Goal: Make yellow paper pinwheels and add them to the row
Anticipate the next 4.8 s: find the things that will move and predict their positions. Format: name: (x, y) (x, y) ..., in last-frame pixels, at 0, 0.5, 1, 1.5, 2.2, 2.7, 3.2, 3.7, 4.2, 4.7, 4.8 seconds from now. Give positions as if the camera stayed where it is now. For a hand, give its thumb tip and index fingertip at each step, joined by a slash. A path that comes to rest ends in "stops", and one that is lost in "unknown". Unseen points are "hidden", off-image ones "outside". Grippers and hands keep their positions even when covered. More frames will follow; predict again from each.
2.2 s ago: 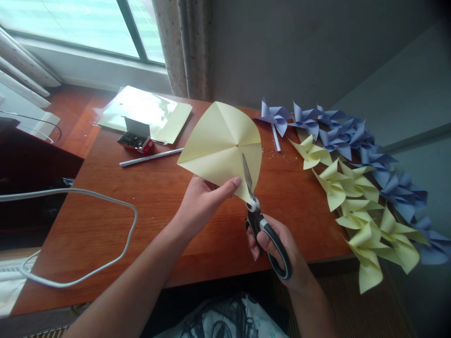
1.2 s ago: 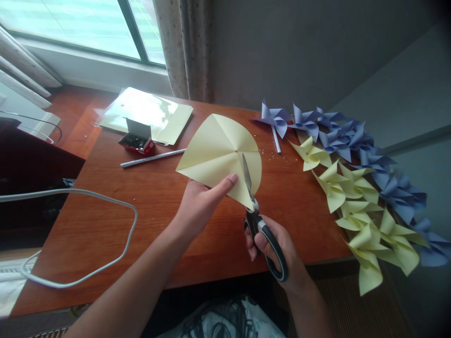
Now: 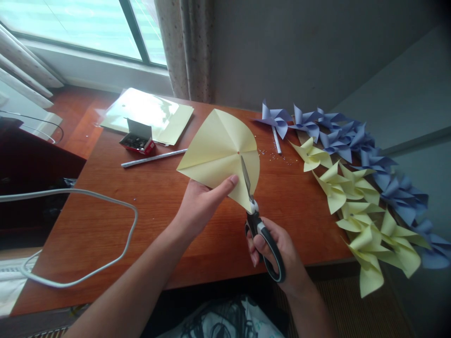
creased yellow paper square: (225, 153) (226, 151) (201, 138) (242, 179) (260, 159) (245, 160) (216, 147) (224, 153) stops
black and white scissors: (254, 210) (252, 211) (261, 214) (305, 174) (318, 166) (293, 176) (266, 215) (254, 215) stops
left hand: (240, 176)/(236, 161) (239, 176)/(237, 160) (222, 164)/(218, 149) (241, 188)/(245, 171) (238, 185)/(246, 182) (255, 189)/(253, 198) (230, 171)/(230, 181) (238, 175)/(237, 183) (240, 177)/(241, 186) stops
right hand: (253, 237)/(250, 240) (250, 239)/(248, 239) (254, 246)/(263, 239) (292, 197)/(288, 197) (283, 180)/(289, 184) (261, 186)/(270, 190) (264, 241)/(264, 235) (255, 244)/(255, 240) (256, 242)/(253, 237) stops

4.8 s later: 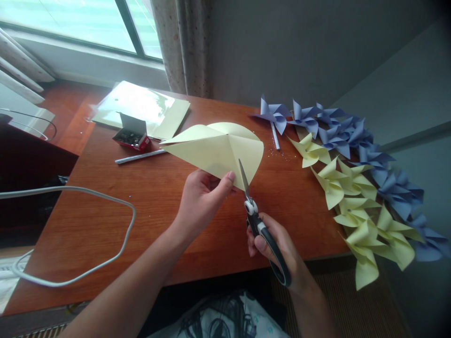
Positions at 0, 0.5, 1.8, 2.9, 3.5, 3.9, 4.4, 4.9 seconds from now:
creased yellow paper square: (223, 149) (223, 150) (222, 151) (223, 150) (224, 149) (222, 151) (225, 155) (223, 159)
left hand: (236, 174)/(237, 186) (237, 175)/(238, 186) (237, 174)/(237, 182) (239, 174)/(237, 183) (238, 174)/(237, 183) (238, 174)/(237, 184) (230, 170)/(228, 176) (237, 174)/(233, 176)
right hand: (254, 239)/(250, 233) (254, 238)/(250, 232) (252, 236)/(253, 235) (250, 239)/(256, 236) (249, 240)/(257, 237) (249, 241)/(257, 239) (243, 243)/(255, 239) (251, 240)/(252, 235)

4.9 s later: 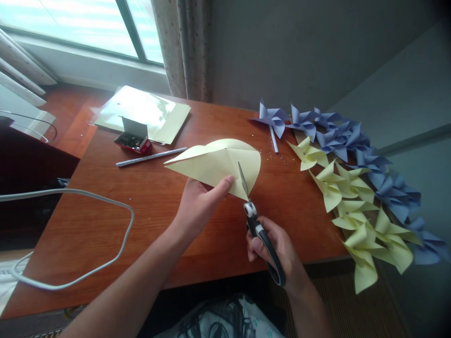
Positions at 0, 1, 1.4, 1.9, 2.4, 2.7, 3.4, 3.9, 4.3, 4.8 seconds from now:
creased yellow paper square: (223, 162) (229, 167) (229, 167) (228, 166) (228, 166) (228, 165) (228, 166) (227, 170) (229, 174) (226, 170)
left hand: (236, 177)/(233, 179) (242, 184)/(241, 185) (242, 184)/(240, 187) (242, 183)/(241, 184) (242, 183)/(240, 185) (242, 183)/(240, 184) (240, 181)/(238, 178) (236, 176)/(234, 172) (238, 178)/(236, 173) (236, 176)/(233, 169)

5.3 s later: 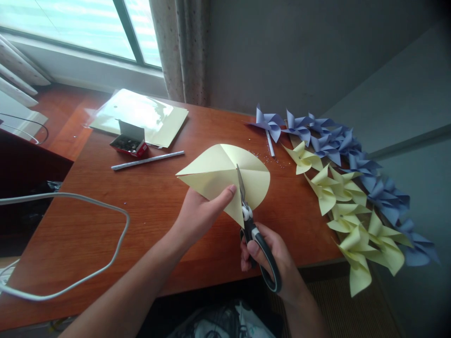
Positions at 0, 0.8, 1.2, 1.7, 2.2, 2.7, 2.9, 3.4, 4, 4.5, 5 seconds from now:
creased yellow paper square: (229, 175) (232, 173) (231, 172) (229, 172) (215, 173) (246, 213) (244, 187) (245, 166) (212, 148) (220, 153) (222, 156)
black and white scissors: (247, 216) (250, 217) (249, 216) (247, 216) (276, 225) (303, 187) (311, 185) (306, 182) (261, 215) (250, 221) (248, 219)
left hand: (238, 184)/(235, 183) (241, 186)/(239, 187) (242, 186)/(239, 188) (237, 183)/(234, 181) (216, 171)/(217, 160) (242, 205)/(248, 196) (222, 171)/(238, 182) (258, 204)/(259, 195) (224, 176)/(224, 183) (234, 181)/(232, 190) (236, 183)/(236, 192)
right hand: (246, 242)/(244, 245) (240, 240)/(241, 240) (239, 237)/(242, 240) (241, 245)/(243, 243) (282, 257)/(271, 251) (282, 213)/(283, 204) (280, 205)/(285, 198) (266, 191)/(275, 190) (259, 240)/(256, 236) (252, 250)/(248, 246) (251, 246)/(246, 242)

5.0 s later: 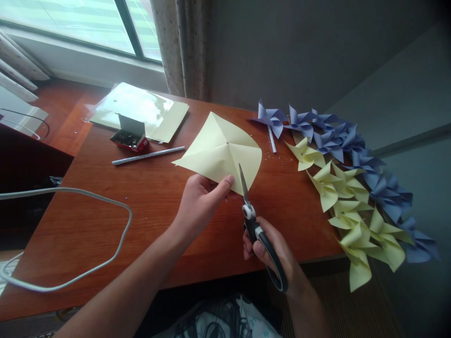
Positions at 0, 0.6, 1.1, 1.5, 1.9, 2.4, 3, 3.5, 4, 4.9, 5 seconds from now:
right hand: (252, 241)/(247, 237) (253, 243)/(247, 238) (253, 243)/(249, 240) (254, 243)/(248, 239) (255, 243)/(248, 238) (255, 244)/(250, 241) (254, 244)/(249, 239) (252, 244)/(252, 242) stops

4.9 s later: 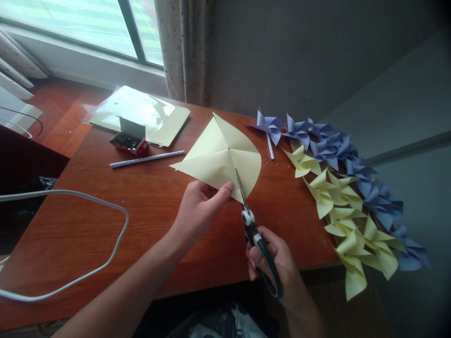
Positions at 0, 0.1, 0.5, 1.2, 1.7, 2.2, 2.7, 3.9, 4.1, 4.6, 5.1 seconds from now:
creased yellow paper square: (224, 155) (223, 155) (222, 159) (225, 165) (229, 170) (229, 170) (229, 169) (229, 165) (229, 165) (229, 167) (200, 153)
black and white scissors: (248, 220) (248, 220) (247, 220) (248, 222) (250, 221) (251, 219) (251, 219) (249, 218) (249, 217) (248, 220) (268, 223)
left hand: (238, 184)/(236, 195) (238, 184)/(236, 195) (236, 183)/(232, 192) (236, 185)/(236, 176) (240, 185)/(241, 175) (241, 186)/(242, 176) (241, 186)/(243, 181) (241, 185)/(242, 178) (240, 184)/(242, 177) (240, 185)/(242, 177) (219, 173)/(220, 172)
right hand: (249, 252)/(250, 252) (247, 252)/(250, 252) (245, 252)/(249, 251) (249, 250)/(246, 248) (249, 246)/(246, 247) (248, 243)/(244, 245) (248, 242)/(243, 245) (246, 244)/(246, 248) (245, 245)/(246, 248) (247, 247)/(243, 247) (259, 259)/(262, 248)

